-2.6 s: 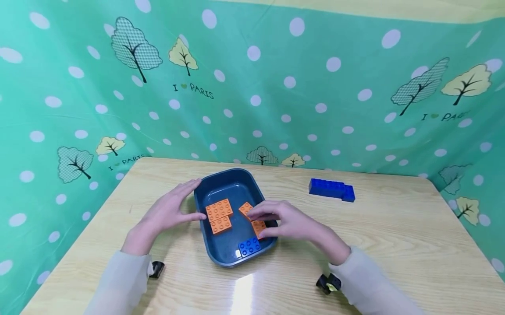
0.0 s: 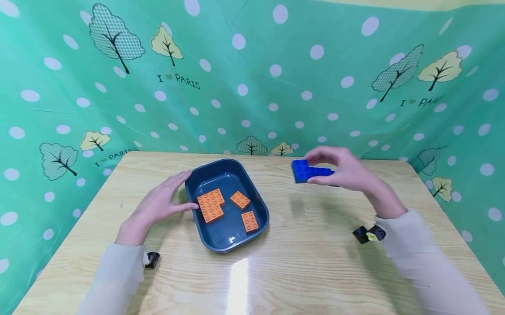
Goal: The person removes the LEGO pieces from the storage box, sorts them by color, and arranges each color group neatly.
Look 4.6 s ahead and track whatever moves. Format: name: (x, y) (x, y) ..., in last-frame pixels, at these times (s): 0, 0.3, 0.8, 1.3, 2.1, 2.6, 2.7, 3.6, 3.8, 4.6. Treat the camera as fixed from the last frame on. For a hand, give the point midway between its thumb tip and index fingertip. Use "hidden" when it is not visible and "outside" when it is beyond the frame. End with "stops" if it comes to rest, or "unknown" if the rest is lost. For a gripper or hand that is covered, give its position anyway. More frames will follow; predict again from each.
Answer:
blue LEGO brick: (301, 171) (328, 166) (348, 165) (348, 174) (344, 179) stops
right hand: (304, 172) (332, 167) (352, 165) (351, 175) (346, 178) (348, 167) (343, 165) (256, 185) (234, 194) (214, 213)

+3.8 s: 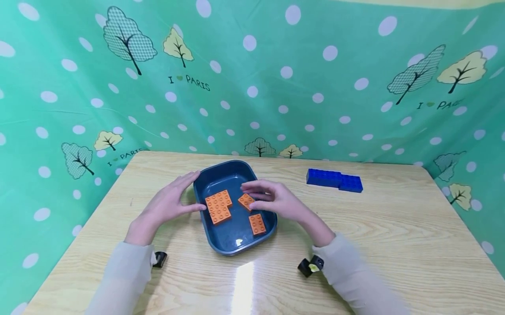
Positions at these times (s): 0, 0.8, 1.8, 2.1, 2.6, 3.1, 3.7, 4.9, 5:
orange LEGO brick: (220, 214) (219, 218) (224, 230) (223, 234) (221, 232) (225, 221) (286, 182) (313, 197) (313, 197)
right hand: (243, 197) (222, 215) (225, 233) (221, 234) (218, 232) (222, 221) (286, 182) (314, 197) (315, 195)

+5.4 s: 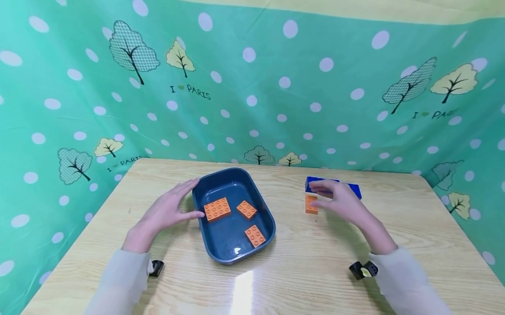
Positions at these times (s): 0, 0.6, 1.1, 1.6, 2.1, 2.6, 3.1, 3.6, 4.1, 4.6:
orange LEGO brick: (223, 207) (223, 207) (223, 209) (221, 212) (232, 203) (291, 179) (331, 191) (327, 205) stops
right hand: (308, 195) (232, 203) (219, 209) (219, 211) (231, 202) (290, 179) (332, 191) (328, 205) (325, 205) (327, 200)

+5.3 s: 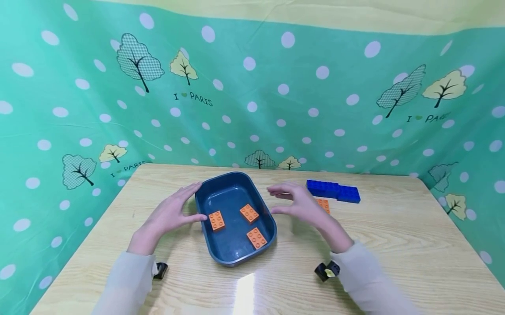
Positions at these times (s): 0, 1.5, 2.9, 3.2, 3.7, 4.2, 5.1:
orange LEGO brick: (216, 220) (217, 228) (314, 180) (334, 188) (339, 201) (336, 206) (335, 208)
right hand: (265, 201) (215, 227) (317, 180) (337, 187) (342, 201) (338, 207) (338, 205)

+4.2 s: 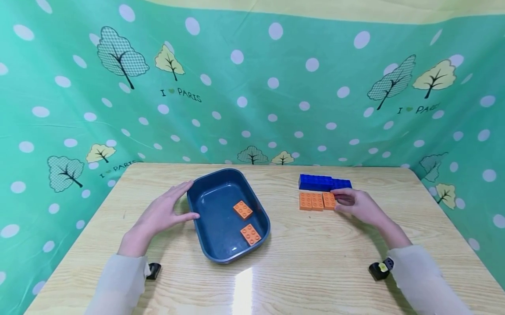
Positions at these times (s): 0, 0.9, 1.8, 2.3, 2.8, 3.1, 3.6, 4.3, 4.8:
orange LEGO brick: (243, 209) (243, 209) (243, 209) (243, 209) (243, 209) (243, 209) (243, 209) (227, 217) (221, 213)
right hand: (331, 201) (331, 199) (322, 188) (292, 191) (249, 198) (226, 205) (219, 210) (226, 215) (222, 212)

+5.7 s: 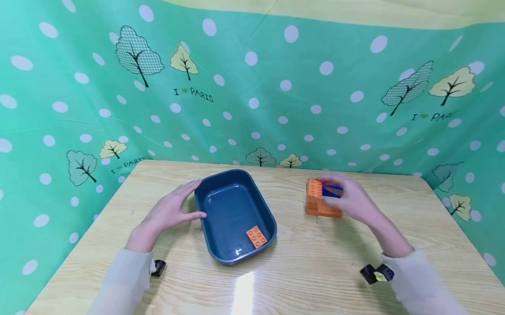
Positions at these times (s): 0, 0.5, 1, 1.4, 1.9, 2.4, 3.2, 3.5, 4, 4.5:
orange LEGO brick: (314, 189) (351, 198) (353, 205) (350, 209) stops
orange LEGO brick: (256, 237) (256, 237) (256, 237) (256, 237) (256, 237) (256, 237) (256, 237) (256, 237) (242, 239) (232, 244)
right hand: (317, 189) (354, 198) (356, 206) (352, 209) (349, 208) (348, 202) (255, 212) (236, 230) (228, 237) (226, 244)

